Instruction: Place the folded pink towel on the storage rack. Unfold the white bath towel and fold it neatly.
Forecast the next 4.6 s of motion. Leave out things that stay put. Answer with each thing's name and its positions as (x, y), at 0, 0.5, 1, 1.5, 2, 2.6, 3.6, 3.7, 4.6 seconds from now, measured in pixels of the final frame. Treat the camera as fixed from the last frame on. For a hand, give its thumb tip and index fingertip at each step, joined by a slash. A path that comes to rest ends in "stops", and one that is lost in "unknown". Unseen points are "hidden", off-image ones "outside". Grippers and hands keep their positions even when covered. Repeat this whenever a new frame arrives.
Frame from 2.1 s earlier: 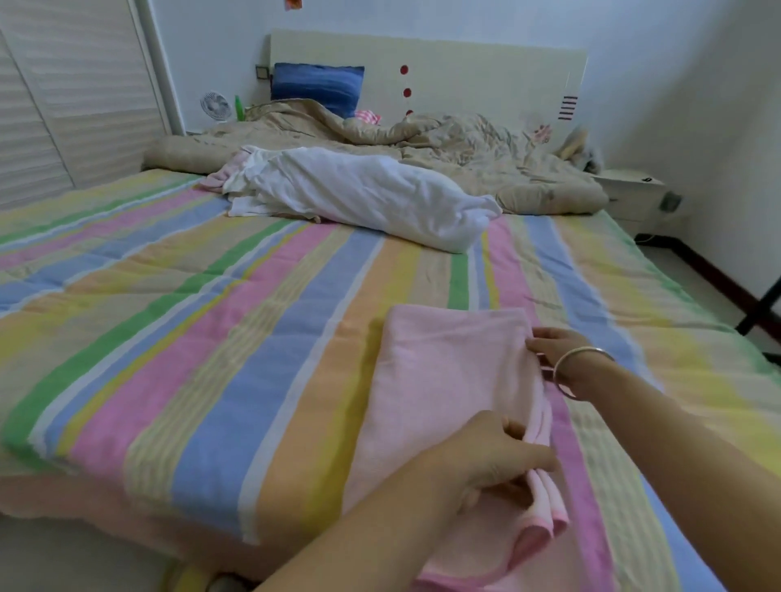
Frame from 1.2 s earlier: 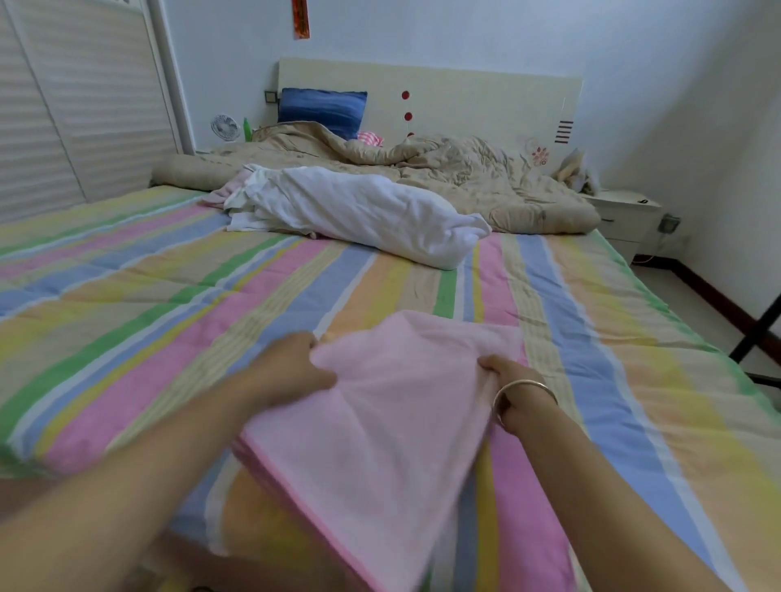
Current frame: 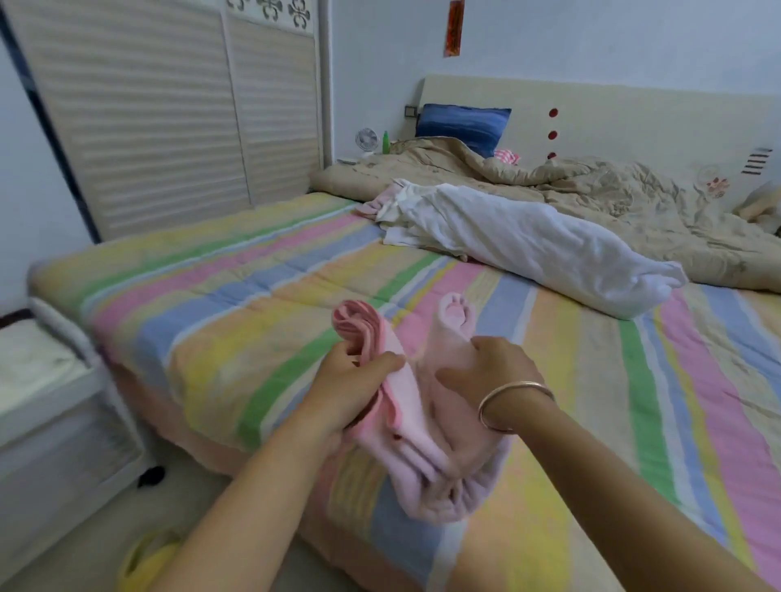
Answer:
pink towel: (421, 427) outside outside outside outside outside hidden hidden hidden
white embossed bath towel: (537, 244) (537, 244) (537, 244) (537, 244) (537, 244) (537, 244) (537, 244) (537, 244) (509, 263)
left hand: (399, 357)/(387, 352) outside outside outside outside outside (498, 321)/(493, 302) (505, 324)/(496, 307) (498, 321)/(493, 317)
right hand: (440, 369)/(463, 372) outside/(20, 295) outside (29, 319)/(40, 302) outside outside (550, 341)/(558, 327) (563, 336)/(574, 319) (529, 320)/(533, 315)

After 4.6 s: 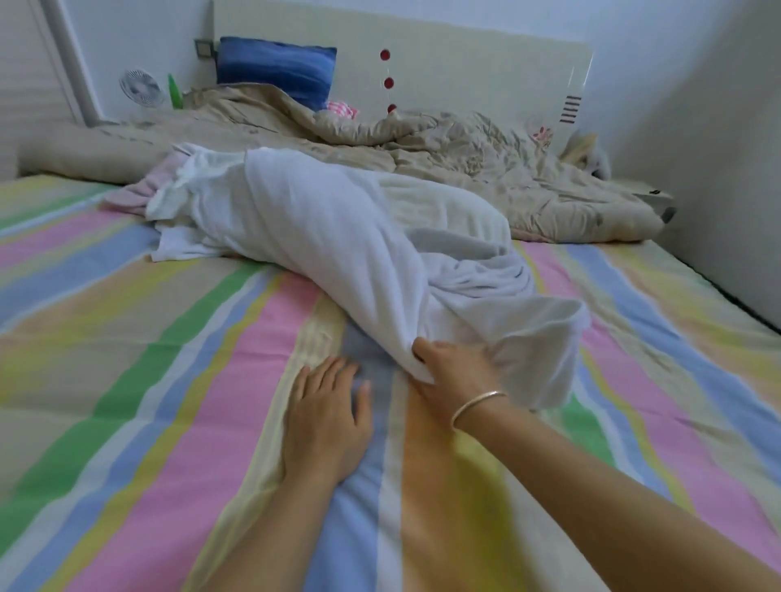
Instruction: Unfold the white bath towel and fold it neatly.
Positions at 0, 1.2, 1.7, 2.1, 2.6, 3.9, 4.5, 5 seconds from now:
white embossed bath towel: (366, 269) (295, 514) (288, 477) (288, 477) (288, 477) (399, 543) (397, 575) (389, 440)
second white towel: (476, 269) (476, 269) (373, 312) (399, 286) (346, 223) stops
left hand: (365, 386)/(357, 370) outside (170, 428)/(187, 357) (297, 307)/(301, 297) (259, 250)/(265, 231) (294, 521)/(304, 453) outside (232, 176)/(229, 176)
right hand: (414, 369)/(418, 358) outside (386, 530)/(419, 442) (375, 359)/(406, 329) (362, 260)/(367, 228) outside outside/(699, 584) (704, 471)/(703, 485)

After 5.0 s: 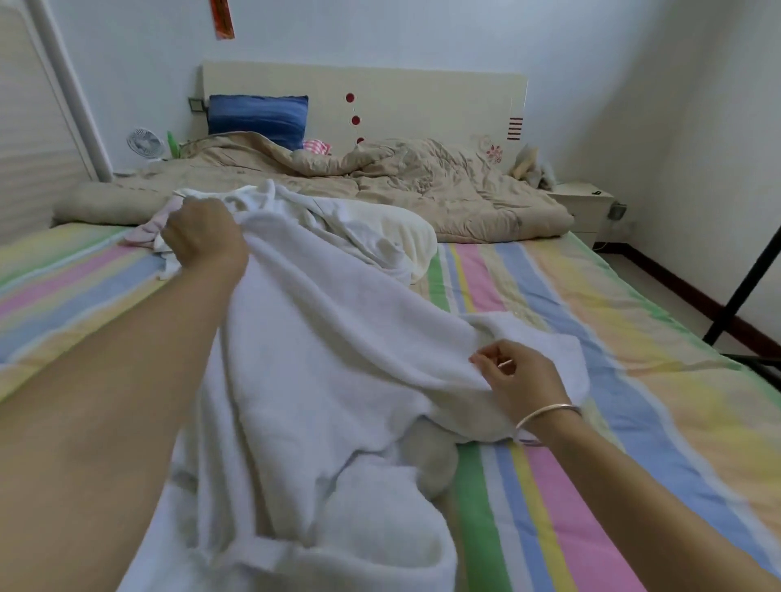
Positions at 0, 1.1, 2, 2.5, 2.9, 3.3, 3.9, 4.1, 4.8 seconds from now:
white embossed bath towel: (336, 391) (272, 423) (353, 464) (392, 454) (451, 369) (448, 383) (399, 404) (380, 395) (363, 392)
left hand: (204, 216)/(204, 216) (254, 554)/(277, 527) (382, 382)/(387, 367) (390, 359)/(386, 352) (475, 265)/(464, 250) (477, 311)/(454, 297) (533, 415)/(534, 400) (539, 441)/(559, 434) (500, 497)/(502, 480)
right hand: (476, 358)/(476, 365) (564, 449)/(564, 446) (541, 385)/(556, 395) (561, 361)/(564, 363) (626, 281)/(627, 285) (575, 321)/(589, 300) (682, 442)/(676, 415) (693, 495)/(676, 484) (653, 449)/(651, 455)

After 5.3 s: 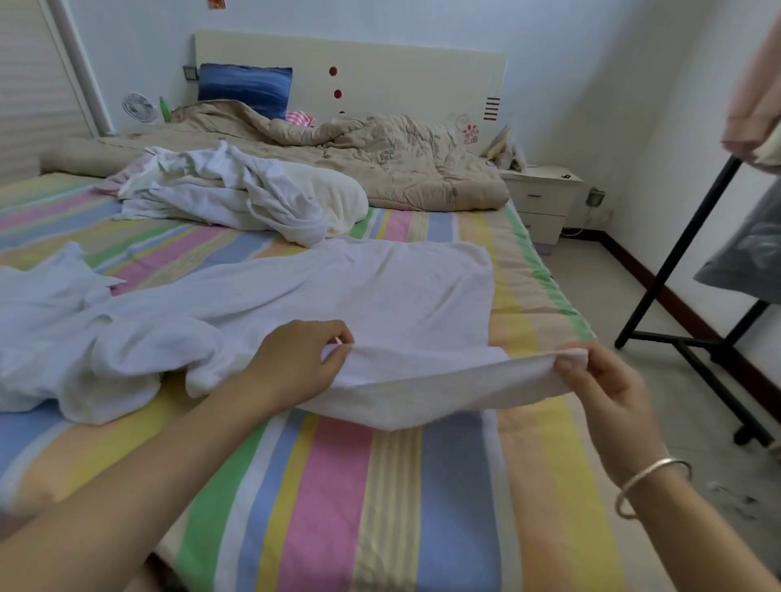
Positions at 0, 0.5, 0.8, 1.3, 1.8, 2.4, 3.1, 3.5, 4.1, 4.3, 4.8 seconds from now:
white embossed bath towel: (275, 323) (289, 353) (276, 356) (271, 390) (289, 412) (320, 415) (374, 313) (377, 301) (393, 289) (390, 300) (386, 303)
left hand: (349, 348)/(350, 348) (346, 462)/(343, 464) (285, 472)/(304, 453) (290, 532)/(265, 541) outside (378, 392)/(378, 410) (419, 282)/(419, 279) (347, 254)/(339, 239) (373, 217)/(373, 214) (374, 250)/(374, 238) (387, 268)/(385, 259)
right hand: (554, 353)/(545, 363) (546, 443)/(563, 456) (519, 463)/(541, 448) (598, 463)/(601, 477) (624, 549)/(654, 580) (598, 430)/(596, 432) (496, 278)/(498, 289) (477, 258)/(487, 271) (510, 240)/(517, 245) (503, 252)/(514, 251) (434, 284)/(445, 273)

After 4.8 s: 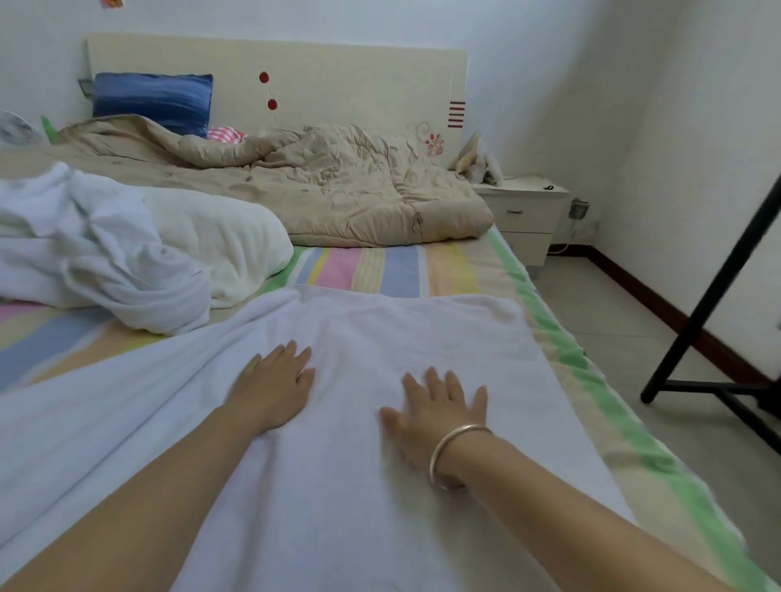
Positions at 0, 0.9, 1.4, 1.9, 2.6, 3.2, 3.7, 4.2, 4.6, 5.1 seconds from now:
white embossed bath towel: (305, 439) outside outside hidden outside hidden outside outside outside outside

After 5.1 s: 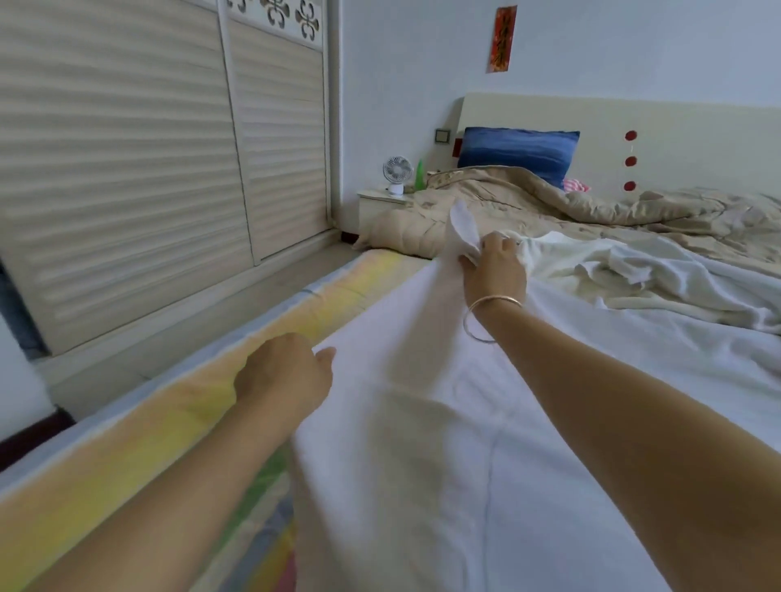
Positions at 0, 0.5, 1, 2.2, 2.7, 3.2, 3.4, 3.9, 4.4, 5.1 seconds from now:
white embossed bath towel: (525, 427) (460, 407) (533, 467) outside outside outside outside hidden hidden hidden
left hand: (328, 341)/(301, 366) (369, 372)/(358, 386) (342, 427)/(342, 444) outside/(76, 573) outside/(73, 556) unknown
right hand: (469, 254)/(485, 247) (420, 341)/(429, 302) (371, 461)/(370, 434) outside outside unknown

